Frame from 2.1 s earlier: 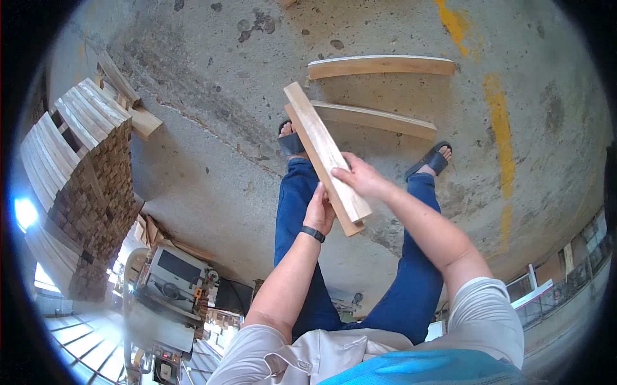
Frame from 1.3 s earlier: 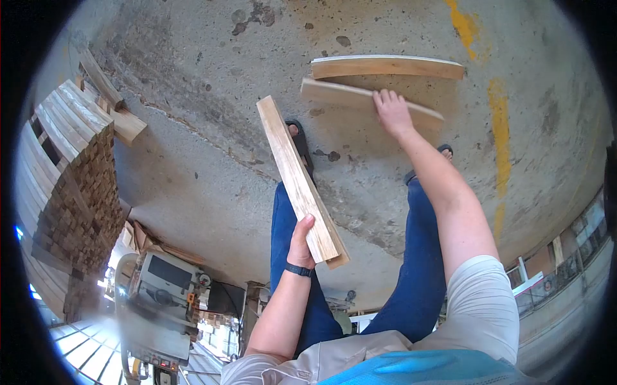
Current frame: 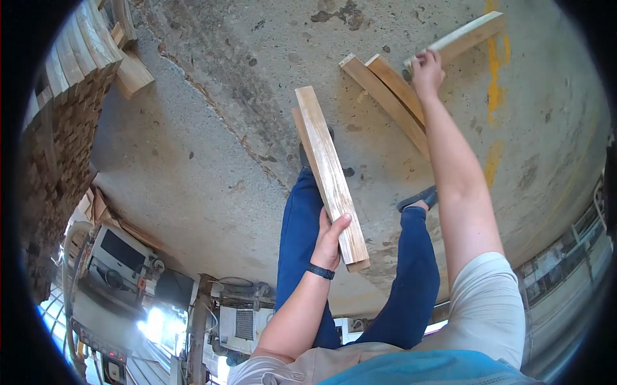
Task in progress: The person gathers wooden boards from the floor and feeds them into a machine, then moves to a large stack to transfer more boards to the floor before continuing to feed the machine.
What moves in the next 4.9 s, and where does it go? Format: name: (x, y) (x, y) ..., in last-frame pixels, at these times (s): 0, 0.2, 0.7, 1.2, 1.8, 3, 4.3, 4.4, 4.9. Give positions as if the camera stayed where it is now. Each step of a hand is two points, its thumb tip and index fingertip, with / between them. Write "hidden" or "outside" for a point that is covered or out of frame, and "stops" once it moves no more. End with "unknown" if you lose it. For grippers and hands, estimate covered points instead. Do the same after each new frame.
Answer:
pale curved wooden board: (333, 173) (335, 174) (361, 177) (365, 178) (366, 181) (402, 110) (440, 362) outside hidden
brown curved wooden board: (313, 164) (315, 167) (334, 172) (335, 166) (339, 168) (364, 109) (391, 278) (389, 340) hidden
curved wooden board: (455, 42) (467, 68) (453, 96) (389, 106) (389, 95) (401, 96) (484, 247) (505, 314) hidden
left hand: (347, 215)/(336, 203) (350, 215)/(333, 203) (368, 220)/(344, 201) (371, 222)/(349, 201) (372, 223)/(348, 203) (392, 138)/(377, 134) unknown
right hand: (413, 59)/(417, 54) (437, 105)/(450, 87) (446, 152)/(446, 132) (423, 169)/(432, 146) (415, 135)/(430, 109) (415, 131)/(409, 129) (432, 336)/(454, 284) (432, 366)/(461, 320) unknown

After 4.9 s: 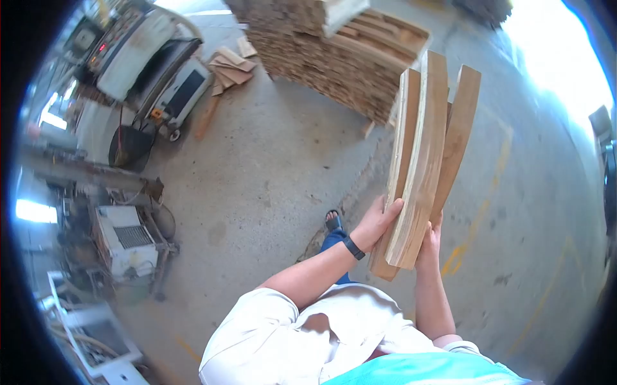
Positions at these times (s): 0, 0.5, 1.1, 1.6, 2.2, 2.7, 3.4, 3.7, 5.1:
pale curved wooden board: (425, 159) (304, 22) (188, 24) (154, 53) (168, 51) (170, 51) (177, 43) stops
brown curved wooden board: (403, 154) (243, 24) (163, 32) (138, 61) (155, 55) (157, 53) (147, 78) (138, 82) (139, 85)
curved wooden board: (403, 257) (403, 257) (403, 257) (403, 257) (403, 257) (403, 257) (403, 257) (148, 59) (137, 67)
curved wooden board: (456, 142) outside (181, 2) (149, 40) (166, 42) (171, 41) hidden hidden hidden
left hand: (400, 198)/(400, 197) (267, 54)/(293, 62) (178, 35)/(192, 39) (146, 61)/(157, 66) (161, 54)/(172, 57) (166, 54)/(174, 58) (150, 83)/(156, 88) (144, 85)/(147, 92) (150, 96)/(149, 101)
right hand: (425, 219)/(432, 200) (322, 64)/(329, 57) (202, 22)/(206, 26) (161, 49)/(164, 54) (171, 46)/(175, 52) (175, 44)/(181, 44) (163, 55)/(164, 44) (162, 76)/(168, 64) (160, 73)/(156, 68)

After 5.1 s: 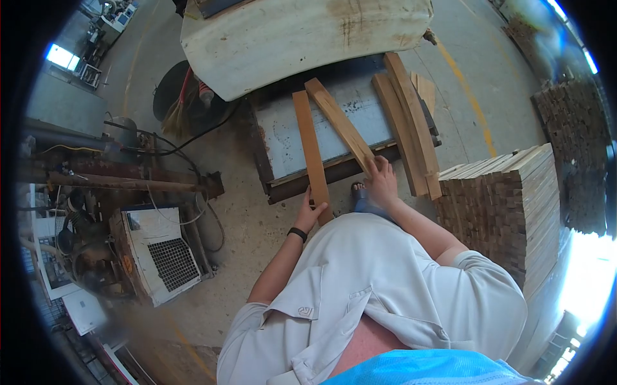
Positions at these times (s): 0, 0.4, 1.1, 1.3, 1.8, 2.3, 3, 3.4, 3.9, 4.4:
pale curved wooden board: (415, 116) (415, 116) (415, 116) (415, 116) (415, 116) (412, 109) (398, 126) (364, 132) (361, 116) (346, 79)
brown curved wooden board: (312, 154) (313, 153) (321, 134) (318, 121) (309, 95) (304, 87) (298, 84) (298, 84) (298, 84) hidden
curved wooden board: (342, 125) (344, 136) (335, 131) (331, 119) (324, 94) (323, 90) (315, 78) (315, 78) (315, 78) hidden
left hand: (326, 203)/(310, 185) (327, 200)/(309, 178) (339, 204)/(333, 168) (338, 198)/(342, 164) (327, 143)/(328, 119) (318, 121)/(319, 100) (324, 181)/(320, 168) (318, 192)/(313, 179) (323, 191)/(317, 179) (325, 187)/(319, 175)
right hand: (371, 180)/(369, 157) (369, 169)/(362, 162) (342, 169)/(346, 150) (343, 158)/(345, 142) (337, 129)/(335, 116) (426, 141)/(436, 122) (426, 159)/(408, 159) (384, 162)/(372, 166) (380, 170)/(391, 146) (351, 90)/(357, 72)

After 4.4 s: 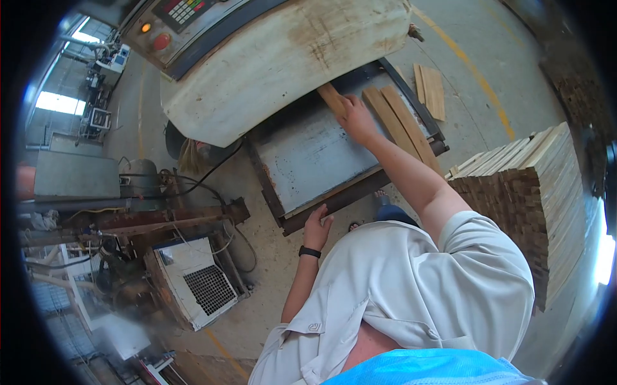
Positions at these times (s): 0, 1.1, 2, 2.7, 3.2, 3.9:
curved wooden board: (391, 125) (394, 151) (314, 187) (298, 197) (314, 174) (326, 160)
curved wooden board: (411, 128) (414, 159) (371, 152) (339, 166) (345, 163) (346, 154)
left hand: (332, 218)/(325, 206) (399, 195)/(397, 194) (315, 218)/(336, 209) (298, 224)/(319, 220) (324, 203)/(321, 201) (358, 204)/(334, 192)
right hand: (340, 117)/(342, 96) (412, 191)/(406, 190) (397, 203)/(392, 180) (368, 199)/(371, 183) (377, 197)/(373, 195) (378, 203)/(374, 183)

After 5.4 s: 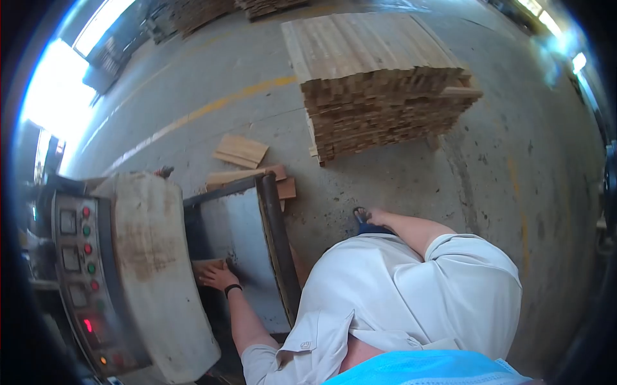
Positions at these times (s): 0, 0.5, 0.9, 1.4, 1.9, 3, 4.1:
curved wooden board: (206, 276) (220, 276) (220, 276) hidden hidden hidden hidden
wide brown wooden board: hidden (438, 43) (438, 43) (438, 43) (442, 42) (438, 45) (451, 47)
left hand: (225, 264)/(206, 264) (329, 176)/(315, 168) (406, 138)/(398, 131) (446, 99)/(442, 95) (457, 83)/(453, 80) (432, 91)/(433, 88) (424, 93)/(426, 90)
right hand: (366, 223)/(366, 217) (407, 204)/(407, 197) (444, 173)/(444, 170) (469, 91)/(463, 91) (464, 56)/(451, 56) (451, 53)/(445, 46) (441, 68)/(437, 67)

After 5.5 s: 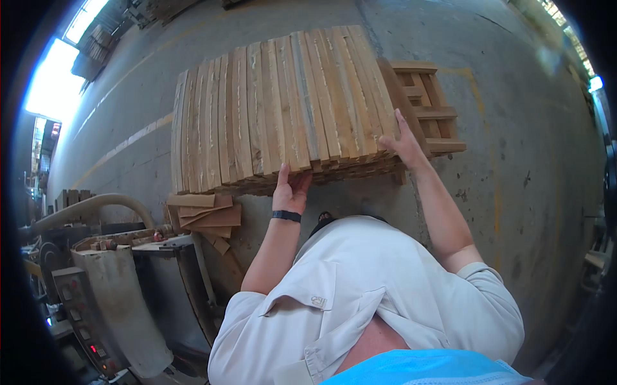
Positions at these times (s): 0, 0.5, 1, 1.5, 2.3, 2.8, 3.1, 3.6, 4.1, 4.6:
bundle of curved wooden boards: (345, 93) (345, 93) (345, 93) (345, 93) (345, 93) (351, 106) (354, 106) (376, 103) (381, 101) (389, 100)
left hand: (284, 164)/(292, 168) (285, 164)/(291, 164) (285, 165)/(290, 167) (282, 167)/(280, 166) (289, 171)/(292, 174) (331, 168)/(320, 168) (329, 169)/(315, 170) (381, 177)/(366, 175) (391, 144)/(361, 137) (392, 142)/(361, 130)
right hand: (384, 138)/(399, 111) (387, 153)/(394, 114) (398, 111)/(395, 93) (329, 36)/(334, 22) (333, 42)/(341, 27) (381, 135)/(398, 117) (383, 137)/(398, 117) (419, 122)/(419, 107) (429, 120)/(430, 110) (432, 119)/(433, 113)

